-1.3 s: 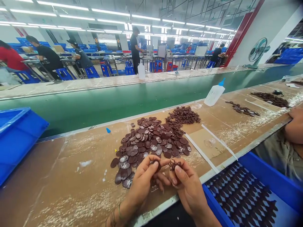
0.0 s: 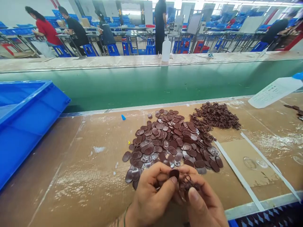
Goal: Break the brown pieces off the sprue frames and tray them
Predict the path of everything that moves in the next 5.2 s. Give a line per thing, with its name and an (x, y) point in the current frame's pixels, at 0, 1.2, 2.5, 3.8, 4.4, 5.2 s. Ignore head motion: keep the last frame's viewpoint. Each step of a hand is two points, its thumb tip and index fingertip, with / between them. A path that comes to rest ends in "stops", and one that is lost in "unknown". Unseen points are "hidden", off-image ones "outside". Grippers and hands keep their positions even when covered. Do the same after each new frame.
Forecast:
brown oval plastic piece: (174, 174) (175, 173) (178, 179) (182, 185) stops
bunch of small spiky brown pieces: (187, 185) (180, 182) (185, 182) (188, 186) stops
left hand: (179, 177)/(176, 180) (177, 181)/(177, 166) (180, 193)/(181, 169) (184, 197)/(187, 173) stops
right hand: (192, 191)/(187, 183) (182, 183)/(176, 182) (186, 182)/(178, 171) (190, 188)/(184, 175) stops

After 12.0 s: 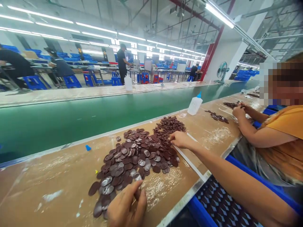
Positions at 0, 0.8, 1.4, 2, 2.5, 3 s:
bunch of small spiky brown pieces: hidden (177, 151) (165, 193) (190, 168) (202, 148) (201, 148)
left hand: (143, 189)/(142, 181) (132, 181)/(135, 175) (158, 202)/(160, 195) (146, 190)/(148, 191) unknown
right hand: (168, 140)/(170, 139) (173, 149)/(173, 143) (164, 195)/(164, 201) (191, 169)/(190, 171) (200, 146)/(200, 147) (199, 145)/(200, 147)

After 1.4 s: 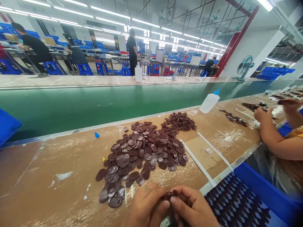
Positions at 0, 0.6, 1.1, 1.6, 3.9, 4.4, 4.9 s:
brown oval plastic piece: hidden hidden hidden hidden hidden (143, 183) (149, 175)
bunch of small spiky brown pieces: (171, 195) (202, 174) (216, 152) (215, 152) (251, 165) (201, 178) (181, 178)
left hand: (164, 204)/(166, 196) (152, 189)/(153, 190) unknown
right hand: (172, 199)/(170, 203) (204, 175)/(201, 176) (213, 149)/(213, 150) (213, 149)/(212, 151) (254, 166)/(253, 178) (204, 174)/(199, 181) (184, 180)/(180, 186)

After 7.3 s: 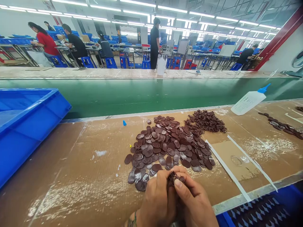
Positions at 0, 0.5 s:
left hand: (171, 182)/(173, 176) (175, 187)/(182, 180)
right hand: (177, 180)/(172, 176) (182, 184)/(178, 186)

